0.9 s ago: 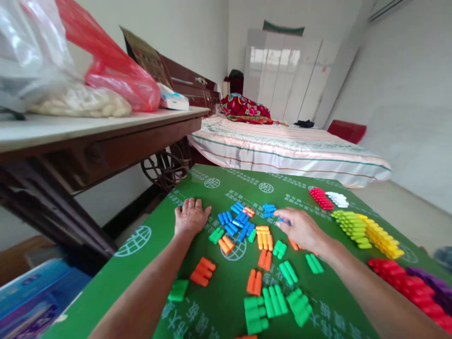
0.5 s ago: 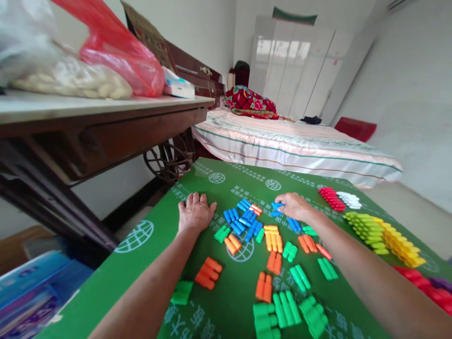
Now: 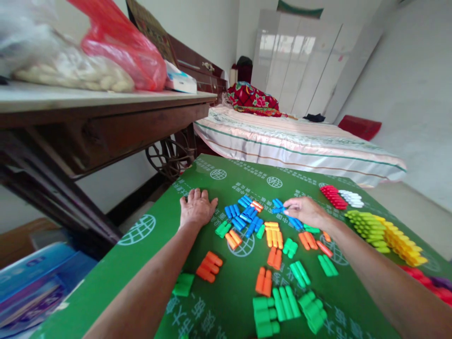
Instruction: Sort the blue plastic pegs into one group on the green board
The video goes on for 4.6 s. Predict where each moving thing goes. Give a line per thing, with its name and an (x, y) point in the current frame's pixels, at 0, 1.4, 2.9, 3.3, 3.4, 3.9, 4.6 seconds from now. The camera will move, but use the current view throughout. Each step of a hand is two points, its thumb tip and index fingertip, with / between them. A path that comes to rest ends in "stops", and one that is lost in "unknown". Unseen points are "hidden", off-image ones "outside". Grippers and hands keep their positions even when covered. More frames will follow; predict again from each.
blue plastic peg: (249, 211) (247, 211) (307, 190) (307, 187) stops
left hand: (215, 198)/(206, 193) (215, 198)/(206, 193) (218, 194)/(206, 187) (219, 195)/(207, 184) (219, 196)/(208, 183) (215, 195)/(203, 190) (216, 195)/(204, 190)
right hand: (284, 213)/(281, 211) (250, 217)/(246, 213) (305, 193)/(308, 188) (305, 190)/(307, 188) (306, 190)/(308, 187) (306, 190)/(310, 187) (277, 212)/(275, 214)

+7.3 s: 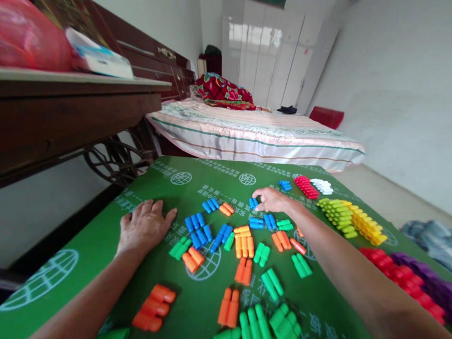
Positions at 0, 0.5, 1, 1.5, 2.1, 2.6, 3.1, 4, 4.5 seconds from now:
pair of blue pegs: (254, 202) (289, 194) stops
pair of blue pegs: (256, 223) (256, 223) (256, 223) (256, 223) (255, 223) (296, 198) (294, 197) (294, 195) (295, 198)
left hand: (174, 208)/(161, 203) (173, 208)/(161, 203) (174, 208)/(162, 203) (174, 209)/(161, 203) (174, 208)/(161, 202) (175, 208)/(163, 201) (178, 208)/(165, 198) (179, 208)/(167, 195) (179, 209)/(168, 189)
right hand: (255, 211)/(251, 200) (287, 198)/(295, 201) (287, 196)/(295, 197) (285, 195)/(293, 194) (257, 232)/(259, 229) (301, 203)/(295, 196) (291, 199)/(299, 203) (292, 198)/(299, 202) (296, 204)/(301, 202)

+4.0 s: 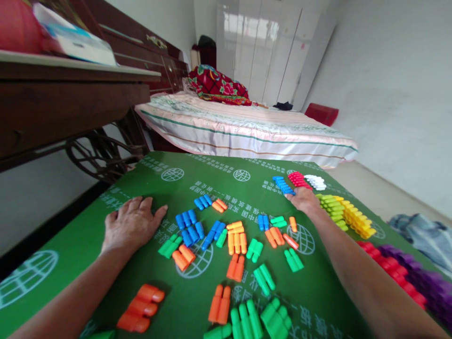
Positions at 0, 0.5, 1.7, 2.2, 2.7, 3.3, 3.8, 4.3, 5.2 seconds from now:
joined blue pegs: (211, 234) (211, 234) (211, 234) (208, 242) (242, 239) (244, 289) stops
short blue peg: hidden hidden hidden hidden (236, 216) (242, 222) (266, 232) (267, 260) hidden
short blue peg: (219, 230) (219, 230) (219, 230) (203, 228) (216, 223) stops
left hand: (169, 206)/(156, 192) (168, 207)/(157, 187) (164, 208)/(153, 204) stops
right hand: (286, 195)/(292, 198) (289, 201)/(294, 199) (232, 234)/(227, 235) (215, 241)/(211, 245) (233, 224)/(241, 229) (236, 229)/(242, 232) (264, 242)/(272, 248) (271, 270)/(282, 279) (255, 303)/(249, 295)

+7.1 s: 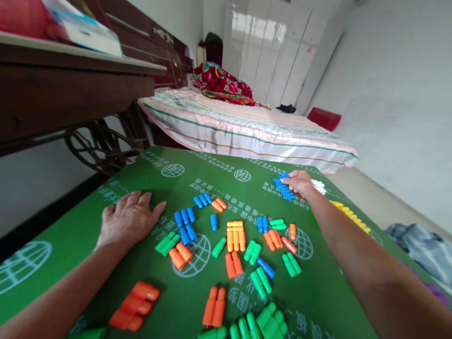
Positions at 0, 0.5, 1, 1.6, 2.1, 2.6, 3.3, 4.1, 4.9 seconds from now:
joined blue pegs: (284, 176) (281, 179) (280, 179) (277, 176) (275, 176) (271, 174) (255, 179) (278, 171) (279, 179)
right hand: (281, 180)/(286, 179) (277, 182)/(284, 181) (277, 181)/(284, 181) (277, 182)/(283, 183) (273, 171)/(275, 172) (272, 177)/(269, 174) (256, 184)/(255, 180) (278, 174)/(281, 173) (278, 179)/(283, 179)

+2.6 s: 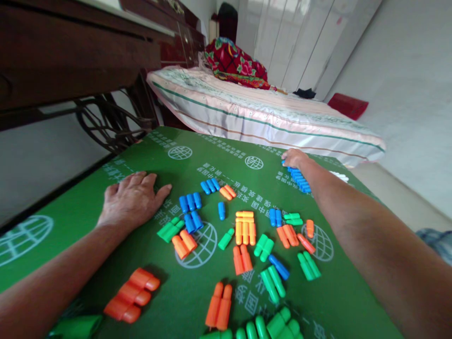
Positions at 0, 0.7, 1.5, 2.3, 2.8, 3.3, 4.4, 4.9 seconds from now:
joined blue pegs: (285, 163) (266, 167) (294, 160) (294, 168) stops
long blue peg: (279, 266) (279, 266) (279, 266) (279, 266) (279, 266) (279, 266) (273, 258) (301, 203)
right hand: (285, 166)/(281, 162) (267, 172)/(266, 168) (293, 163)/(296, 161) (293, 169)/(297, 169) (293, 169)/(297, 169) (293, 164)/(298, 169) (276, 269)/(279, 274) (297, 213)/(290, 204)

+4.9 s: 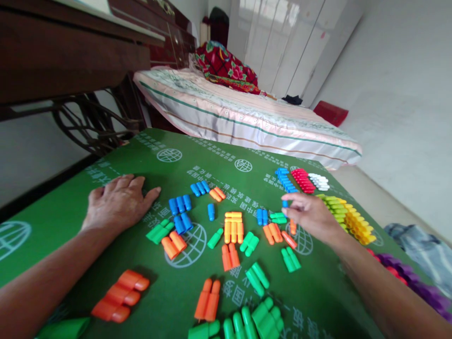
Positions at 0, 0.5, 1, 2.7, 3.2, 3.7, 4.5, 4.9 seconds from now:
long blue peg: (285, 204) (290, 206) (283, 207) (283, 175) stops
short blue peg: (211, 211) (211, 211) (211, 211) (211, 211) (211, 211) (211, 211) (211, 211) (240, 206)
right hand: (282, 214)/(276, 205) (287, 213)/(288, 204) (284, 215)/(285, 205) (280, 177)/(287, 178) (281, 177)/(287, 179) (285, 179)/(287, 181) (237, 208)/(238, 207) unknown

